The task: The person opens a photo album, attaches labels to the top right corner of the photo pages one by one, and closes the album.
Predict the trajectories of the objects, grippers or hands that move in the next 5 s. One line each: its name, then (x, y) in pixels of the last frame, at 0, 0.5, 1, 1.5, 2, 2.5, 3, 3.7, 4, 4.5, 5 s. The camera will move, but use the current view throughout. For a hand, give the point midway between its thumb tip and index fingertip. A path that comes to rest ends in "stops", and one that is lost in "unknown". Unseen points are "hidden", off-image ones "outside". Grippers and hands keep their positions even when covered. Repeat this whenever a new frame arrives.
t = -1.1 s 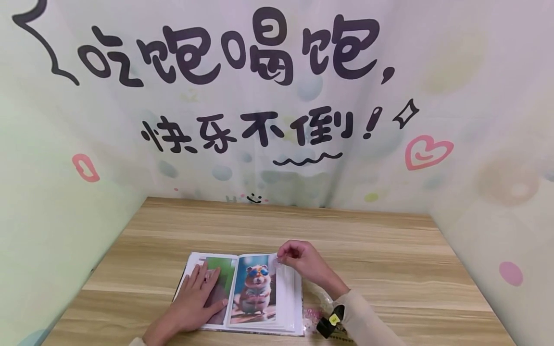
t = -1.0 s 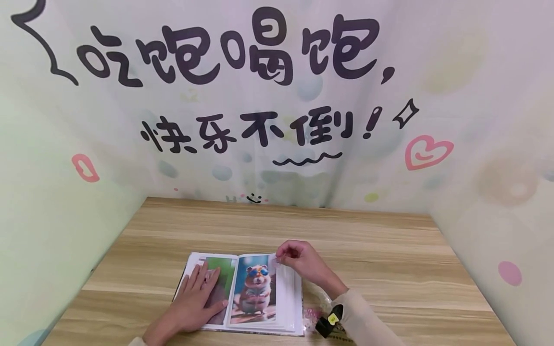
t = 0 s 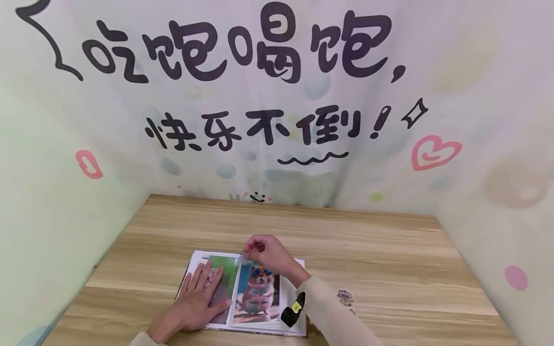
small pink sticker: (244, 259) (236, 262) stops
right hand: (244, 255) (237, 257) (231, 257) (233, 257) (232, 260) (232, 260) (232, 259) (237, 255) (239, 253) (239, 248) (252, 246)

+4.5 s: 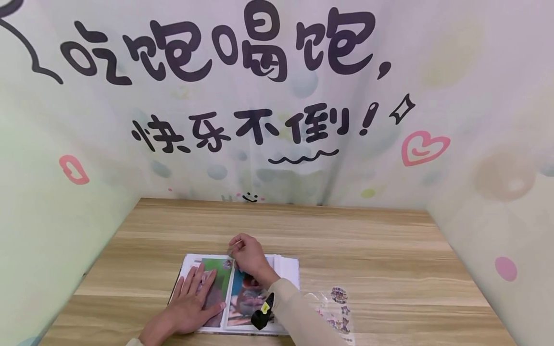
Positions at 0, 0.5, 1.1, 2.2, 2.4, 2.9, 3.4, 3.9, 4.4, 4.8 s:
right hand: (231, 250) (244, 247) (273, 256) (327, 277) (332, 282) (334, 291) (333, 291) (334, 290) stops

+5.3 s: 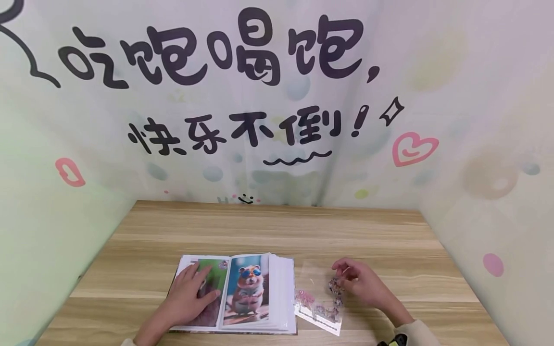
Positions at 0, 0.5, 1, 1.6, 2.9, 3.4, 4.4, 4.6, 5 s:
clear plastic sticker sheet: (319, 298) (320, 290) (327, 283) (308, 294) (286, 310) (280, 310) stops
round dark cartoon sticker: (336, 284) (337, 277) (339, 268) (319, 279) (299, 290) (297, 293) stops
left hand: (216, 279) (223, 269) (235, 261) (269, 261) (289, 278) stops
right hand: (335, 277) (336, 269) (337, 260) (318, 267) (296, 282) (291, 287) stops

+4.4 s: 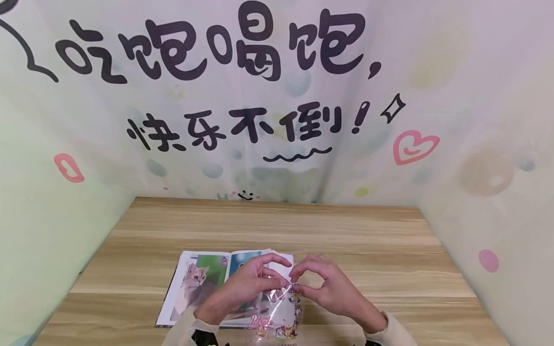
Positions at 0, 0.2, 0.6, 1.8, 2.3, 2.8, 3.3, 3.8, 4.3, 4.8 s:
clear plastic sticker sheet: (277, 309) (277, 309) (277, 309) (277, 309) (279, 308) (277, 308) (280, 307) (289, 304) (296, 305) (305, 305)
round dark cartoon sticker: (294, 290) (294, 290) (295, 291) (295, 290) (299, 288) (302, 285) (304, 284) (306, 283) stops
left hand: (287, 273) (287, 273) (286, 274) (284, 275) (282, 275) (281, 275) (287, 273) (293, 273) (299, 274) (303, 274)
right hand: (291, 284) (290, 285) (290, 285) (294, 287) (299, 284) (305, 278) (306, 278) stops

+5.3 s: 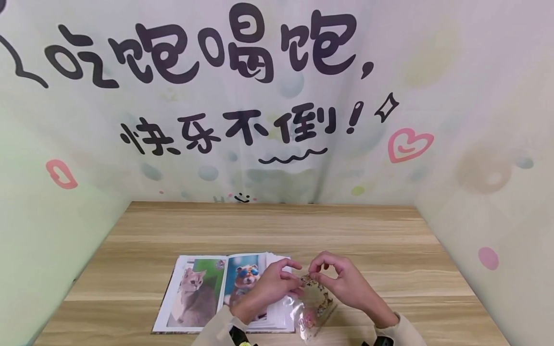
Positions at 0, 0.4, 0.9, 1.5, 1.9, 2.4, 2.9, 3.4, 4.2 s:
left hand: (302, 275) (304, 274) (307, 274) (307, 272) (302, 266) (291, 262) (275, 260) (261, 263) (248, 273)

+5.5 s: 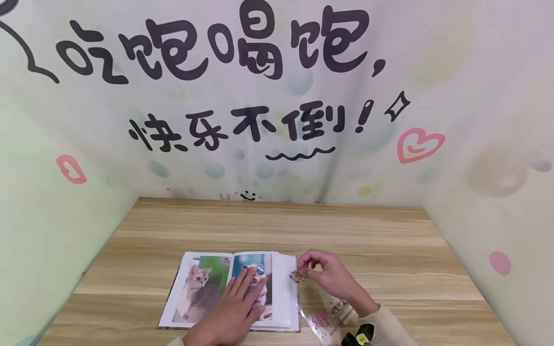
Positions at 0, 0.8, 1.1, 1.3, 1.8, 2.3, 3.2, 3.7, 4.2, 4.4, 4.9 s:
round dark cartoon sticker: (297, 276) (282, 271) (279, 268) (276, 267) (269, 263) (265, 262) stops
right hand: (298, 270) (282, 263) (278, 261) (275, 259) (270, 255) (266, 254) (264, 255) (262, 258) (261, 256) (262, 255) (264, 252)

